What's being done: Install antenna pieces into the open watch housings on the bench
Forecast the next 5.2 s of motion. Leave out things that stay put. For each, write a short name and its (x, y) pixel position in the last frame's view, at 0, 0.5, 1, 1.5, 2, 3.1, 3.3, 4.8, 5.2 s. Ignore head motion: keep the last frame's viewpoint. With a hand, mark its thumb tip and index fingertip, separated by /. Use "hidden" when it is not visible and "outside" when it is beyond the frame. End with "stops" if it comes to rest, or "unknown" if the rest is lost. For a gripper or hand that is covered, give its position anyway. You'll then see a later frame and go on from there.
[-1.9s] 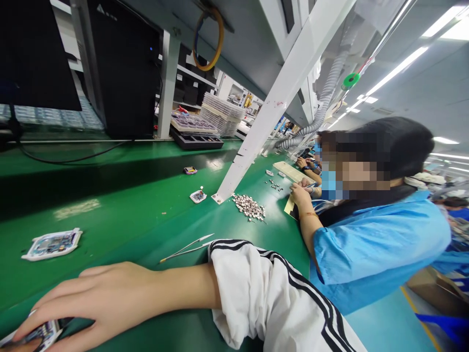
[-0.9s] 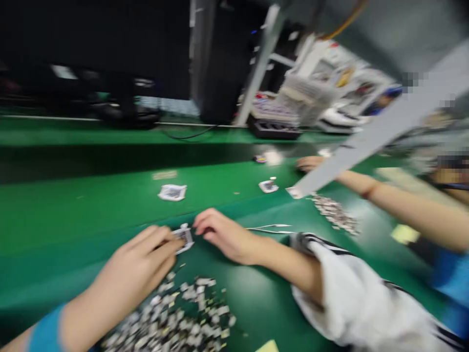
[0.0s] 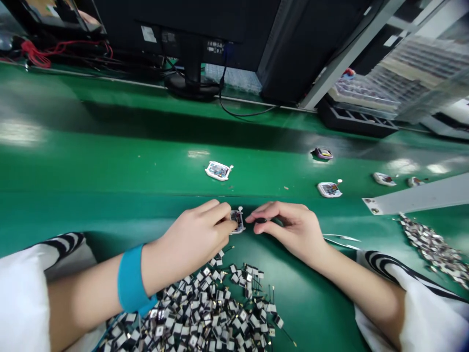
small black pressing tool: (260, 221) (254, 217) (254, 219) (255, 222) (276, 212) (275, 211) (276, 211) (261, 223) (260, 223)
left hand: (231, 229)/(234, 230) (233, 230)/(233, 233) (235, 230)/(230, 235) (232, 232)/(226, 236) (231, 232)/(242, 229) (233, 232)/(241, 226) (232, 232)/(241, 228) (233, 234)/(241, 231) (234, 234)/(233, 236)
right hand: (253, 228)/(259, 226) (250, 220)/(254, 223) (246, 224)/(262, 233) (249, 226)/(259, 236) (266, 207)/(281, 220) (262, 208)/(282, 221) (262, 208)/(282, 221) (255, 220)/(268, 233) (256, 221)/(266, 233)

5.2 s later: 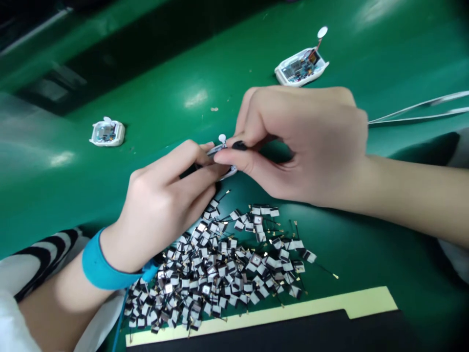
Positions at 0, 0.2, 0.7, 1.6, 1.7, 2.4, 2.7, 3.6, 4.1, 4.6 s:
white open watch housing: (224, 160) (223, 160) (214, 164) (204, 173) (205, 172) (201, 166) (191, 164) (198, 159) (192, 160) (47, 157)
white open watch housing: (108, 133) (108, 133) (108, 133) (108, 133) (108, 133) (108, 133) (108, 133) (108, 133) (108, 133) (0, 173)
small black pressing tool: (237, 146) (235, 152) (273, 91) hidden hidden hidden hidden hidden hidden hidden
left hand: (217, 178)/(220, 181) (218, 179)/(222, 180) (216, 185)/(221, 157) (211, 191)/(207, 119) (209, 189)/(205, 117) (212, 186)/(184, 111) (207, 182)/(177, 117) (208, 180)/(178, 132) (209, 180)/(182, 133) (53, 158)/(11, 114)
right hand: (224, 145)/(255, 158) (223, 149)/(251, 159) (239, 107)/(268, 124) (214, 173)/(218, 167) (216, 169)/(215, 164) (194, 154)/(194, 158) (193, 148)/(191, 154) (197, 146)/(202, 147) (190, 146)/(185, 150) (227, 162)/(213, 165)

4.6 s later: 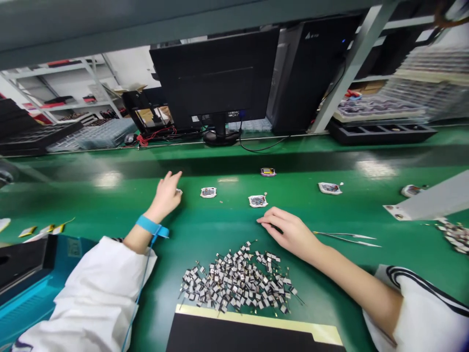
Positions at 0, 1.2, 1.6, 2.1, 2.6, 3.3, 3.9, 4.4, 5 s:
white open watch housing: (177, 193) (230, 222) (249, 206) (244, 217) (236, 226) (237, 226) stops
white open watch housing: (258, 200) (258, 200) (258, 200) (258, 200) (254, 192) (285, 198) stops
left hand: (185, 192)/(185, 174) (215, 244)/(223, 249) (217, 248)/(228, 256) (221, 239)/(223, 230) (219, 236)/(222, 232) (230, 229)/(235, 228) (236, 230)/(241, 230) stops
right hand: (265, 224)/(257, 223) (229, 228)/(223, 218) (251, 214)/(246, 204) (248, 226)/(245, 218) (256, 196)/(258, 192) (238, 235)/(231, 221) (237, 233)/(235, 222) stops

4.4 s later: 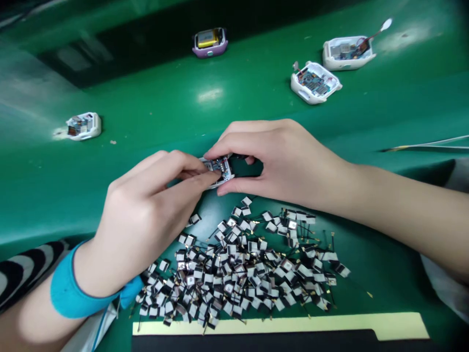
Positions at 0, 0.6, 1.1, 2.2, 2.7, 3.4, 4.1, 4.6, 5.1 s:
white open watch housing: (218, 170) (219, 170) (218, 169) (211, 171) (211, 172) (187, 151) (196, 175) (189, 179) (182, 183)
left hand: (210, 187)/(220, 179) (209, 186)/(221, 178) (210, 186)/(221, 176) (204, 188)/(221, 181) (204, 187)/(218, 184) (200, 197)/(215, 155) (205, 188)/(192, 131) (206, 196)/(189, 133) (207, 197)/(190, 147)
right hand: (218, 192)/(206, 162) (218, 193)/(207, 163) (218, 192)/(206, 159) (221, 173)/(240, 174) (217, 173)/(251, 184) (236, 159)/(245, 162) (214, 168)/(217, 171) (202, 161)/(214, 166) (203, 167)/(189, 165)

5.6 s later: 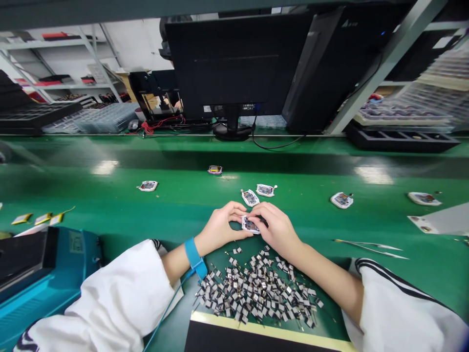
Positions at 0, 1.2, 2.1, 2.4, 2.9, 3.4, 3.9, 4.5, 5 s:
white open watch housing: (251, 225) (248, 225) (194, 189) stops
white open watch housing: (250, 198) (250, 198) (230, 202) (231, 197) (243, 227) (247, 222) (253, 219) (255, 220) (256, 221)
left hand: (253, 237)/(245, 213) (252, 235)/(246, 215) (228, 234)/(236, 233) (247, 252)/(242, 246) (233, 241)/(239, 236) (243, 230)/(247, 230) stops
right hand: (252, 217)/(250, 219) (248, 222)/(246, 221) (240, 195)/(225, 197) (236, 203)/(234, 193) (245, 234)/(240, 214) (243, 238)/(237, 217) (243, 237)/(239, 217) stops

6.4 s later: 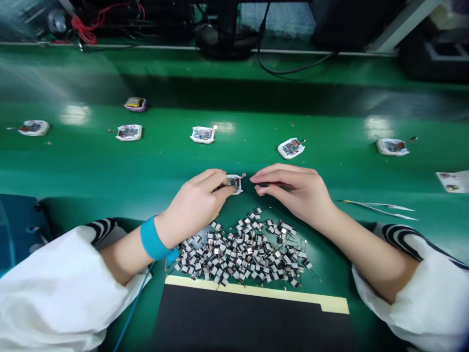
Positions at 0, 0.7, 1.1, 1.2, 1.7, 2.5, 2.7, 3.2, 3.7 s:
small black pressing tool: (264, 185) (248, 183) (245, 186) (245, 186) hidden hidden hidden hidden hidden
left hand: (231, 194)/(237, 191) (230, 194)/(231, 195) (230, 193)/(231, 196) (230, 193)/(231, 195) (232, 198)/(241, 171) (240, 198)/(237, 147) (241, 200)/(239, 149) (243, 195)/(233, 150) (242, 196)/(230, 158)
right hand: (260, 189)/(252, 185) (244, 188)/(245, 189) (241, 188)/(248, 197) (242, 187)/(249, 196) (262, 174)/(261, 179) (238, 178)/(239, 182) (235, 176)/(237, 180) (241, 169)/(235, 173) (236, 175)/(237, 177)

